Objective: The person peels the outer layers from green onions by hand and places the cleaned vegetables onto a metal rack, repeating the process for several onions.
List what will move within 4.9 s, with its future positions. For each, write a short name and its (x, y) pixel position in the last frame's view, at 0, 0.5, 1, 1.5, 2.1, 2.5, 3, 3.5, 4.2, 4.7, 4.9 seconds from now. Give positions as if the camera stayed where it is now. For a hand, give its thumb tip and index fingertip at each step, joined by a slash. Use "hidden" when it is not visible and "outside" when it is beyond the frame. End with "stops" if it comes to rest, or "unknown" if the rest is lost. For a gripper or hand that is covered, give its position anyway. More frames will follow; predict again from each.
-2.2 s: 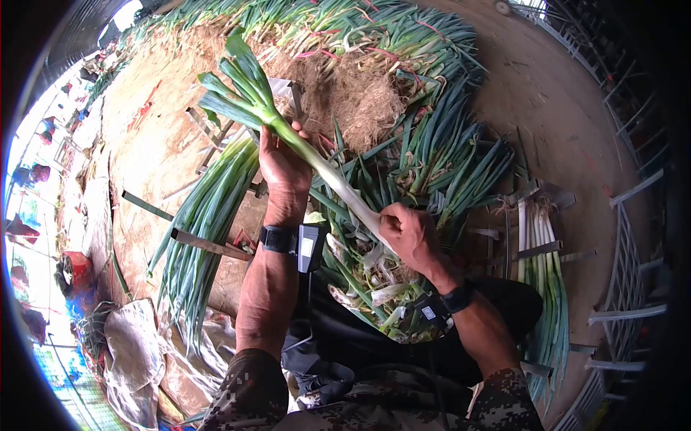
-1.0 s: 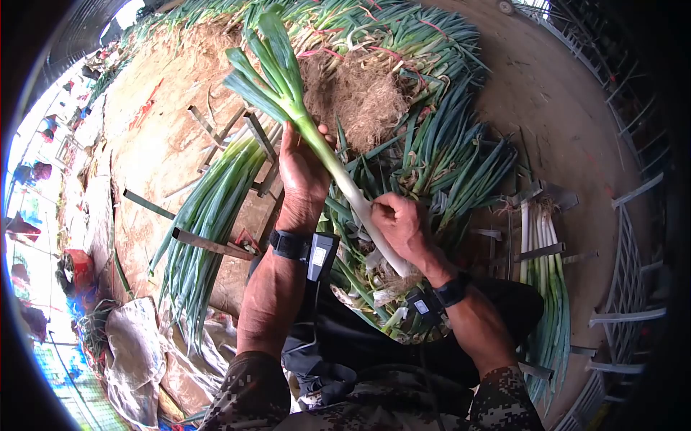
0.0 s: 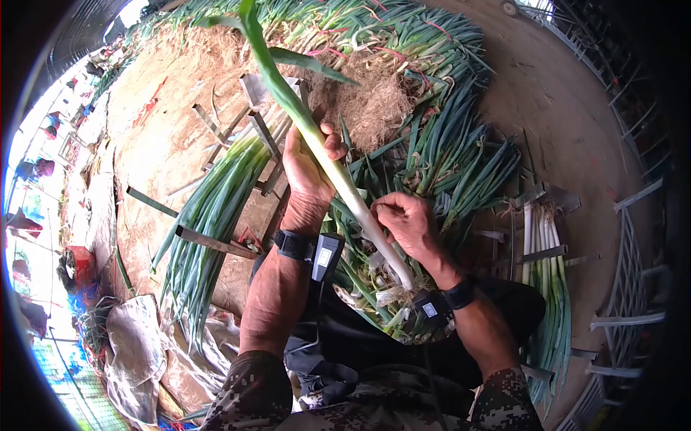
large green onion: (324, 156) (317, 168) (316, 169) (315, 171) (294, 173) (319, 167) (318, 165) (316, 162) (294, 160) (321, 156) (311, 140)
left hand: (296, 122)/(323, 106) (292, 123)/(329, 101) (294, 124)/(331, 103) (285, 126)/(328, 103) (260, 123)/(290, 97) (286, 122)/(321, 100) (283, 125)/(321, 107) (281, 127)/(310, 109) (250, 131)/(267, 116) (278, 124)/(305, 123) (278, 123)/(310, 125)
right hand: (378, 211)/(375, 208) (370, 226)/(368, 223) (365, 227)/(364, 226) (375, 216)/(372, 216) (425, 277)/(422, 275) (379, 241)/(383, 230) (376, 238)/(380, 231) (388, 232)/(390, 229) (460, 213)/(459, 209) (381, 219)/(380, 209) (375, 216)/(373, 211)

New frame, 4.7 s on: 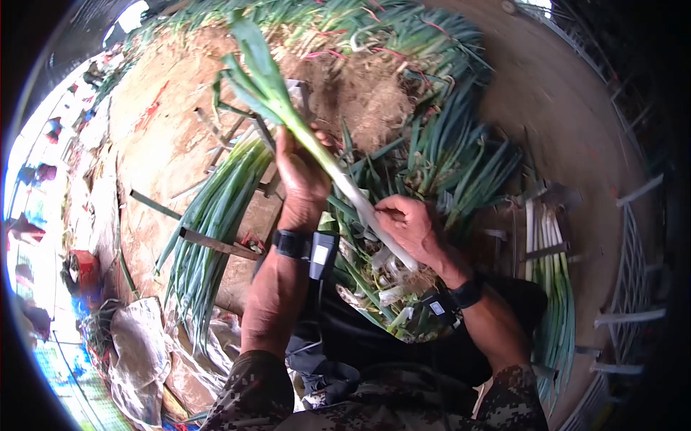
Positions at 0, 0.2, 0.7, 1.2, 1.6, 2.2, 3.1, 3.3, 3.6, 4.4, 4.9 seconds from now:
large green onion: (322, 156) (311, 140) (310, 139) (316, 156) (302, 161) (296, 161) (301, 162) (301, 159) (305, 158) (305, 162) (305, 163)
left hand: (279, 125)/(305, 124) (278, 125)/(310, 126) (280, 129)/(309, 127) (277, 128)/(308, 129) (268, 130)/(288, 118) (251, 129)/(270, 118) (250, 131)/(275, 126) (256, 131)/(276, 125) (261, 128)/(270, 122) (287, 148)/(281, 133) (287, 147)/(284, 134)
right hand: (382, 217)/(381, 208) (376, 214)/(374, 210) (374, 217)/(372, 214) (378, 219)/(378, 212) (412, 202)/(402, 205) (396, 245)/(400, 232) (390, 243)/(394, 234) (386, 243)/(391, 234) (385, 241)/(389, 233) (385, 246)/(386, 239) (389, 245)/(387, 242)

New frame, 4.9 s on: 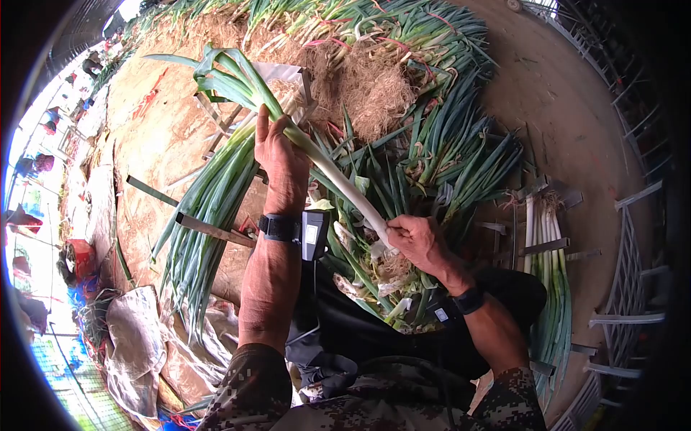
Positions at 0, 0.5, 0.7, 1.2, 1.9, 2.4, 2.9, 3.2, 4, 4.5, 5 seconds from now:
left hand: (289, 131)/(286, 118) (269, 115)/(277, 103) (263, 112)/(285, 102) (256, 114)/(269, 108) (261, 116)/(267, 109) (260, 115)/(280, 106) (250, 107)/(290, 99) (249, 109)/(299, 91) (246, 110)/(295, 90) (250, 111)/(287, 100) (241, 117)/(274, 102)
right hand: (391, 233)/(390, 230) (399, 225)/(395, 223) (404, 222)/(397, 219) (390, 241)/(391, 232) (393, 237)/(394, 239) (406, 218)/(399, 223) (409, 230)/(409, 230) (394, 232)/(392, 228) (416, 201)/(410, 199) (411, 236)/(408, 227) (424, 220)/(420, 217)

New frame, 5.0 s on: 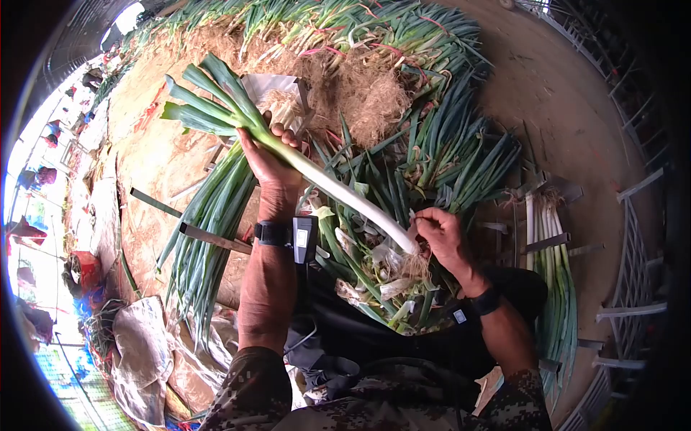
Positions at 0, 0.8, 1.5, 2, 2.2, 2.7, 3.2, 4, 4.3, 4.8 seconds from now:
large green onion: (294, 158) (304, 149) (389, 174) (395, 173) (486, 168) hidden (611, 297) (581, 269) (573, 272) (569, 274)
left hand: (237, 129)/(268, 113) (272, 117)/(306, 117) (400, 181)/(402, 162) (396, 180)/(397, 154) (383, 167)/(372, 131) (414, 176)/(407, 158) (386, 168)/(382, 163) (397, 196)/(391, 191) (413, 206)/(407, 201) (502, 214)/(508, 212)
right hand: (419, 222)/(415, 219) (456, 196)/(453, 192) (418, 199)/(419, 158) (453, 191)/(443, 153) (521, 193)/(518, 158) unknown

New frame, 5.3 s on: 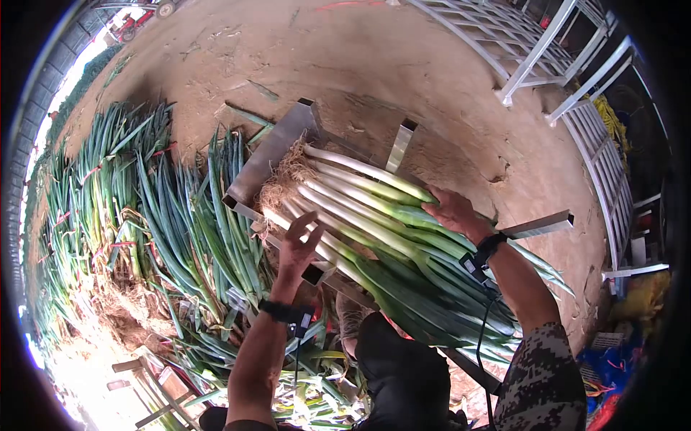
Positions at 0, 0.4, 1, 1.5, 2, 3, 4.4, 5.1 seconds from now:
large green onion: (416, 192) (514, 221) (590, 316) (534, 283) (450, 213) (410, 207) (401, 217) (395, 216)
metal rack with end plate: (351, 221) (351, 221) (362, 243) (372, 278) (358, 248) stops
left hand: (319, 232)/(314, 216) (288, 309)/(288, 302) (317, 317)/(310, 298) (330, 331)/(328, 306) (381, 235)/(378, 208) (370, 238)/(375, 218) (317, 211)/(311, 188) (324, 217)/(310, 186)
right hand: (425, 207)/(430, 192) (531, 258)/(524, 239) (577, 349)/(580, 336) (541, 312)/(545, 285) (474, 231)/(472, 209) (434, 224)/(431, 206) (418, 228)/(417, 213) (406, 270)/(412, 212)

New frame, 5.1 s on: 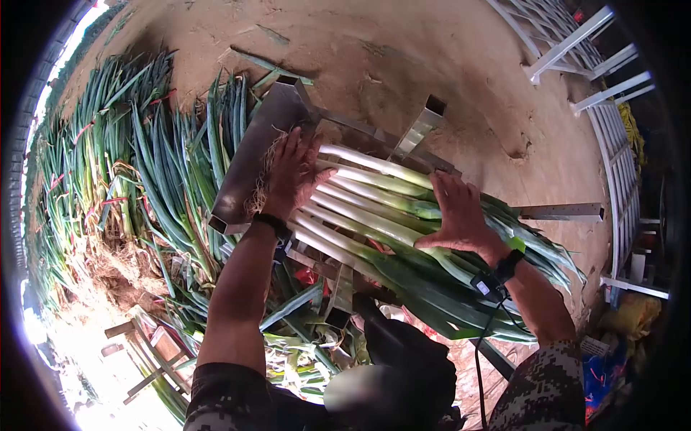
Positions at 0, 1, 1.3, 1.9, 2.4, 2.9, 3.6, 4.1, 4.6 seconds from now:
peeled green onion: (405, 235) (423, 229) (422, 238) (416, 240) (401, 229) (394, 225) (387, 237) (386, 227) (409, 235)
left hand: (333, 170)/(319, 134) (327, 172)/(317, 145) (331, 168)/(319, 142) (331, 169)/(320, 144) (326, 164)/(316, 144) (319, 198)/(319, 186) (324, 222)/(320, 204) (325, 205)/(320, 193) (329, 201)/(326, 181)
right hand: (421, 241)/(435, 176) (448, 250)/(440, 231) (445, 254)/(435, 235) (426, 249)/(423, 230) (410, 261)/(411, 243) (405, 263)/(409, 244) (397, 251)/(404, 242) (403, 247)/(407, 238) (435, 233)/(429, 219)

